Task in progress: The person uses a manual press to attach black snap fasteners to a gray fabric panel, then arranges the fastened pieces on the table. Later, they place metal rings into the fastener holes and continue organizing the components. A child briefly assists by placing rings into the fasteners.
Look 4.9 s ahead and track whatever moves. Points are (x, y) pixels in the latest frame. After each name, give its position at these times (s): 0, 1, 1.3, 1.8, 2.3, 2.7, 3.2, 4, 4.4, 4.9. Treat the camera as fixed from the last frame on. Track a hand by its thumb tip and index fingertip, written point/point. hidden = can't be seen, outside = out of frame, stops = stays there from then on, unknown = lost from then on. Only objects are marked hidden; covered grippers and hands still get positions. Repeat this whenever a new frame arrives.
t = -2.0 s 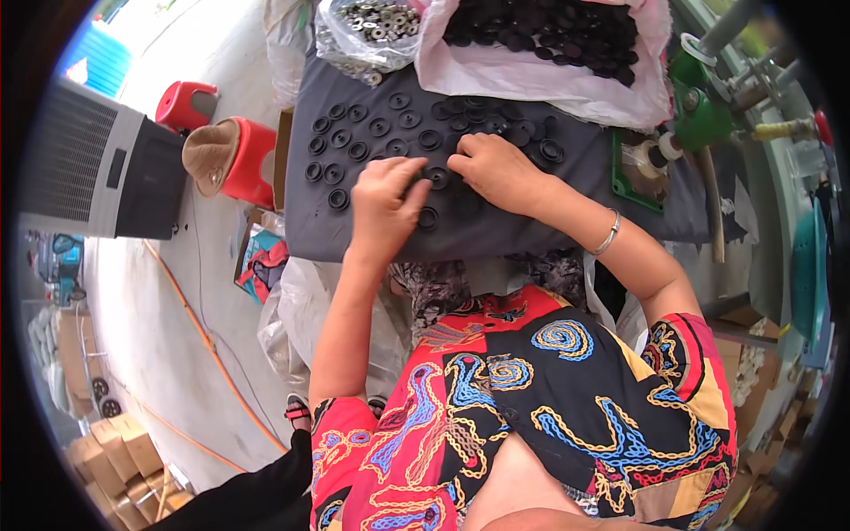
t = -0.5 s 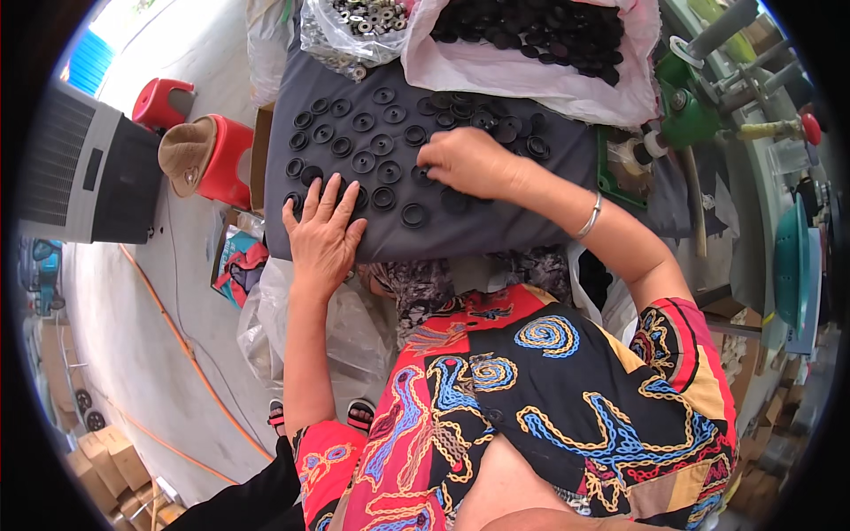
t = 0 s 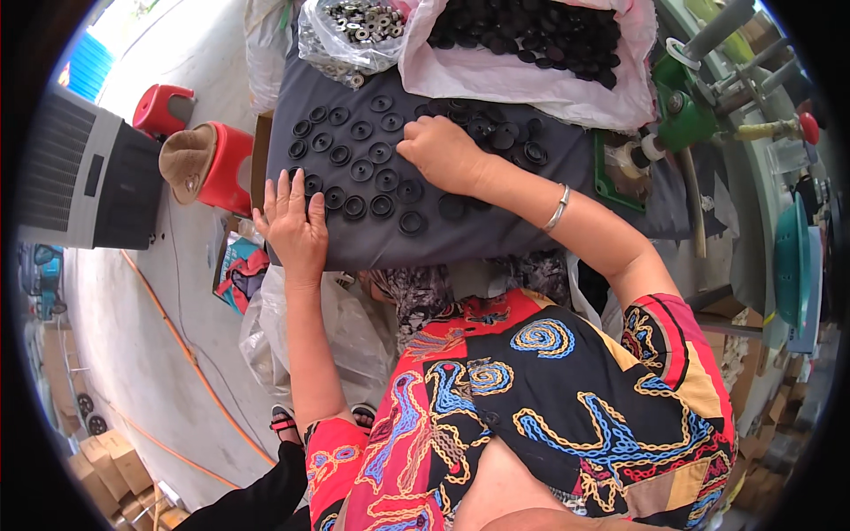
left hand: (318, 194)/(300, 172) (319, 198)/(297, 180) (320, 199)/(301, 183) (316, 198)/(300, 184) (318, 196)/(301, 183) (316, 196)/(300, 183) (316, 197)/(300, 184) (315, 198)/(299, 185) (309, 194)/(295, 181) (343, 201)/(333, 180)
right hand: (417, 158)/(414, 156) (406, 117)/(410, 103) (401, 107)/(401, 104) (413, 113)/(416, 106) (439, 164)/(436, 146) (413, 168)/(409, 149) (430, 166)/(425, 144) (440, 178)/(434, 157) (459, 211)/(445, 194) (471, 176)/(471, 164)

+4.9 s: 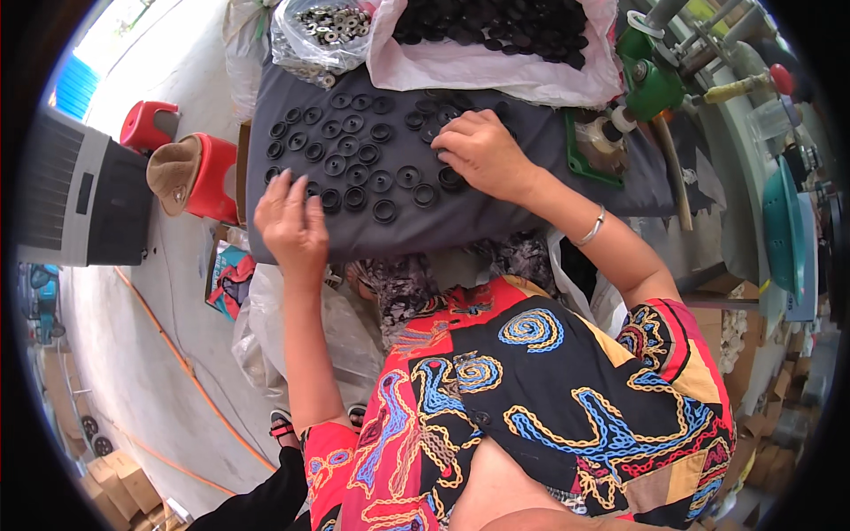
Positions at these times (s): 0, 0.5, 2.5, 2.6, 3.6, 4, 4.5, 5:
left hand: (316, 198)/(305, 178) (419, 212)/(415, 177) (414, 138)/(409, 116) (413, 135)/(408, 113) (423, 144)/(424, 136) (437, 153)/(443, 140) (444, 151)/(448, 135) (440, 137)/(438, 132)
right hand: (441, 165)/(441, 152) (433, 186)/(439, 177) (453, 157)/(465, 145) (453, 156)/(465, 144) (480, 163)/(484, 150) (498, 164)/(505, 150) (460, 175)/(468, 162) (495, 135)/(498, 129)

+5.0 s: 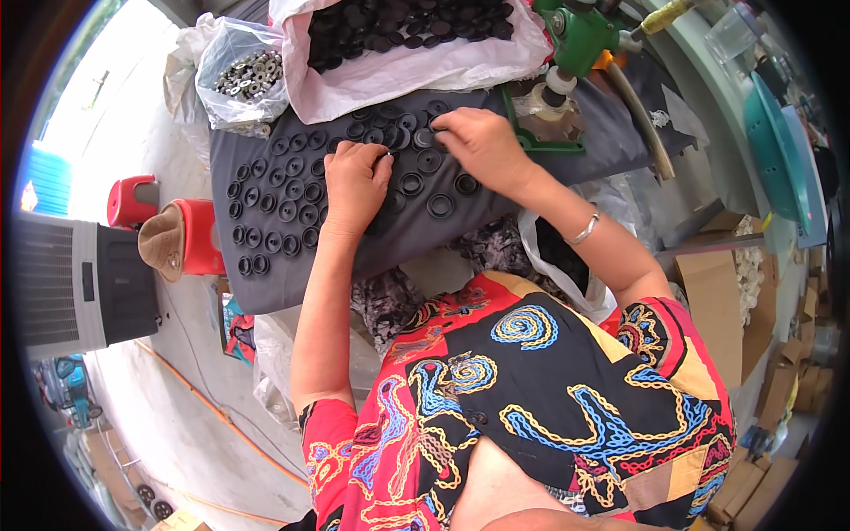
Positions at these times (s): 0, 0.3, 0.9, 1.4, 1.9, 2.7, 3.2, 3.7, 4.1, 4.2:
left hand: (387, 158)/(384, 153) (382, 153)/(379, 152) (339, 152)/(339, 136) (359, 130)/(363, 116) (375, 162)/(387, 143) (394, 165)/(404, 144) (401, 158)/(405, 143) (389, 148)/(384, 137) (389, 154)/(391, 140) (388, 155)/(392, 142)
right hand: (440, 142)/(442, 134) (474, 148)/(481, 144) (403, 145)/(403, 136) (406, 145)/(411, 130) (462, 117)/(465, 110) (439, 153)/(422, 137) (465, 149)/(468, 131) (464, 165)/(463, 158) (450, 163)/(445, 151) (450, 164)/(446, 151)

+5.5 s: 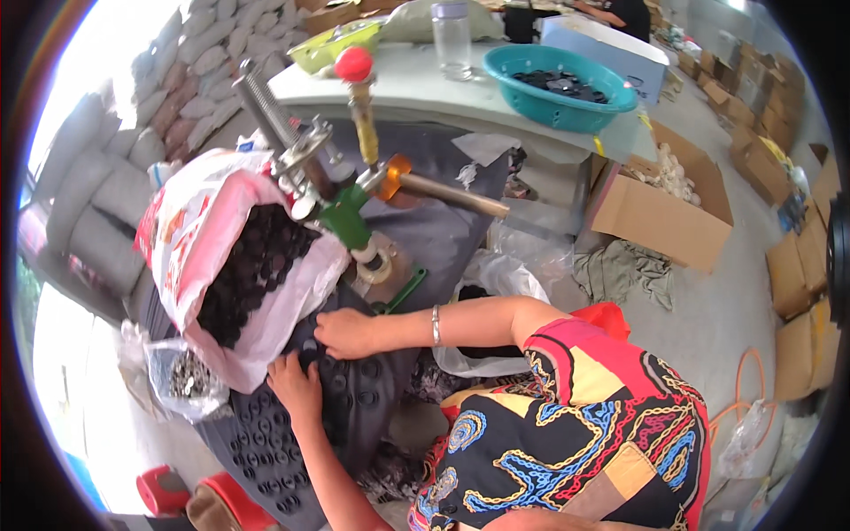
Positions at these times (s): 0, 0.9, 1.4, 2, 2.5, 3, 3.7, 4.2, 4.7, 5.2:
pink-white woven sack of black caps: (242, 263) (242, 263) (242, 263) (255, 285) (252, 267) (254, 242) (255, 250) stops
left hand: (312, 362)/(296, 349) (328, 364)/(310, 354) (319, 364)/(307, 359) (273, 419)/(275, 411) (255, 365)/(256, 370) (247, 321)/(239, 318) (239, 341)/(224, 323) (237, 499)/(230, 496) (236, 497)/(228, 493) (261, 512)/(254, 509)
right hand: (333, 347)/(330, 335) (341, 326)/(333, 315) (326, 340)/(313, 329) (286, 362)/(283, 362) (274, 333)/(270, 333) (266, 300)/(254, 293) (265, 311)/(255, 305) (284, 362)/(277, 354) (317, 353)/(294, 342) (301, 339)/(289, 321)

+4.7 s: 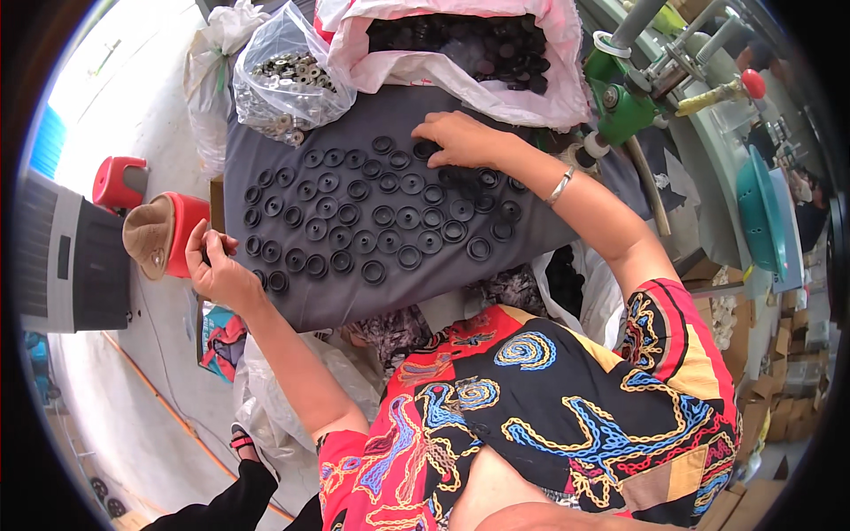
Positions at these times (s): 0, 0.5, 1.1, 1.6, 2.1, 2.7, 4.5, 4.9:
left hand: (209, 235)/(203, 224) (216, 270)/(211, 261) (228, 258)/(221, 249) unknown
right hand: (432, 168)/(418, 140) (430, 144)/(429, 122) (446, 180)/(437, 168) (483, 149)/(479, 139) (486, 211)/(485, 198) (532, 256)/(539, 241) (285, 81)/(282, 67) (291, 80)/(291, 72)

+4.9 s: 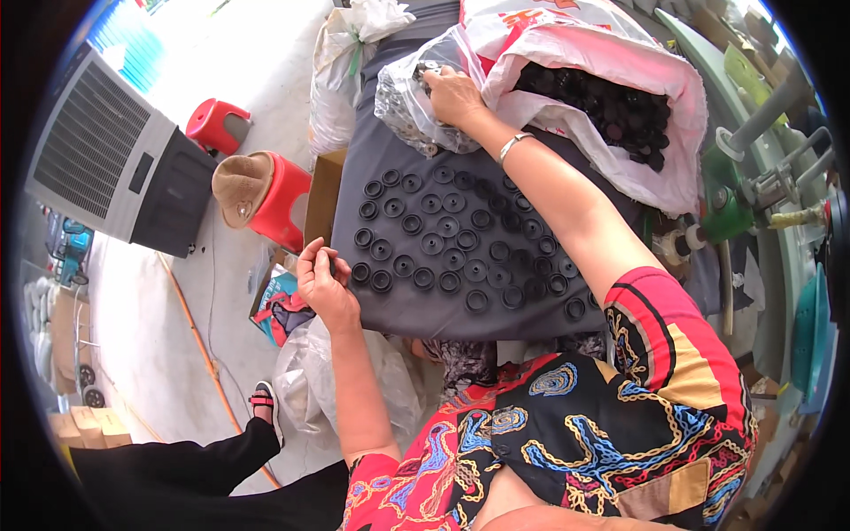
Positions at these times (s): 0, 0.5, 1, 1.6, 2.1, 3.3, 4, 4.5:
handful of metal rings: (426, 74) (440, 74) (537, 116) (622, 225) (506, 257) (437, 308) (417, 331) (417, 335)
single metal ring: hidden hidden hidden hidden hidden (539, 166) (439, 197) hidden
left hand: (320, 249)/(321, 239) (316, 252)/(315, 244) (447, 137)/(458, 129) (572, 161)/(585, 164) (476, 225)/(506, 213) (415, 280)/(427, 272) (394, 309)/(405, 299) (392, 315)/(403, 304)
right hand: (429, 89)/(429, 80) (437, 60)/(440, 67) (544, 93)/(538, 97) (629, 198)/(624, 196) (500, 256)/(504, 252) (535, 162)/(542, 160) (451, 201)/(441, 187) (405, 204)/(398, 195)

